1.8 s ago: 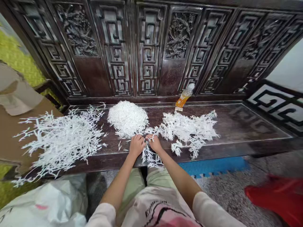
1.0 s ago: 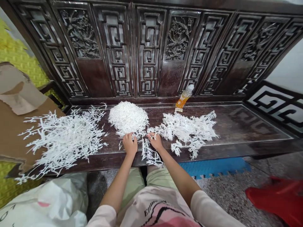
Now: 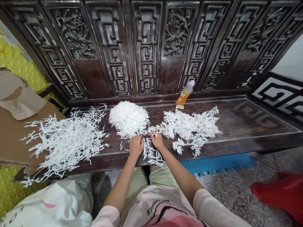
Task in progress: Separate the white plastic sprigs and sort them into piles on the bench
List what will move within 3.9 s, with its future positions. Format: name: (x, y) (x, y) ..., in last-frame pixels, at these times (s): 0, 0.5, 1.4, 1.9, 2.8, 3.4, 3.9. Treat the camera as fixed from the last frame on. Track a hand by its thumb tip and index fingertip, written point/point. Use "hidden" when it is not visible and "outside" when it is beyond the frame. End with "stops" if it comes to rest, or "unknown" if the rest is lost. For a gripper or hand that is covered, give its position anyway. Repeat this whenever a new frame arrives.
right hand: (150, 133)/(148, 135) (151, 133)/(148, 135) (148, 138)/(145, 139) (147, 137)/(145, 139) (147, 137)/(145, 139) (147, 139)/(145, 140) (146, 138)/(146, 141)

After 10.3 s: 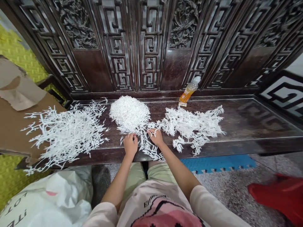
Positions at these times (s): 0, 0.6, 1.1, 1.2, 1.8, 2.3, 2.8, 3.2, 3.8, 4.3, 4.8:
branched white plastic sprig: (150, 144) (151, 146) (153, 146) (154, 146) (159, 142) (161, 138) hidden hidden hidden hidden hidden
left hand: (135, 137)/(137, 135) (144, 132)/(143, 127) (147, 136)/(147, 132) (147, 136)/(146, 134) (144, 134)/(143, 134) (141, 133)/(140, 133) (142, 135)/(142, 134) (144, 135)/(145, 129) (145, 137)/(147, 135) (145, 136)/(145, 136) (144, 135)/(144, 136)
right hand: (148, 130)/(147, 133) (147, 132)/(146, 135) (153, 126)/(149, 130) (154, 126)/(150, 129) (168, 123)/(168, 123) (183, 124)/(185, 116) (145, 137)/(146, 132) (147, 137)/(147, 136) (146, 137)/(144, 139) stops

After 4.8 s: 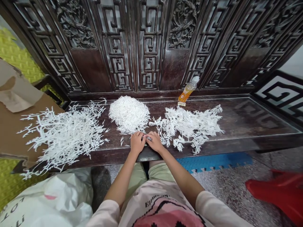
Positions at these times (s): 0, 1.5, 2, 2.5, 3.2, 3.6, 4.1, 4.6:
left hand: (145, 136)/(144, 137) (145, 137)/(145, 134) (145, 137)/(146, 137) (144, 137)/(144, 138) (136, 133)/(136, 131) (143, 136)/(143, 134) (146, 137)/(147, 133) (145, 137)/(146, 137)

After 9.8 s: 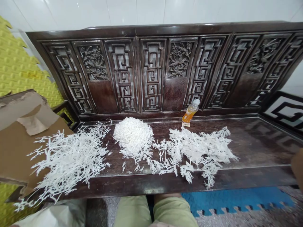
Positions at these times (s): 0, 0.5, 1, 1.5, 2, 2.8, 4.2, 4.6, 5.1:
small white plastic leaf sprigs: hidden hidden (159, 171) (150, 164) (148, 161) (149, 159) (151, 164) stops

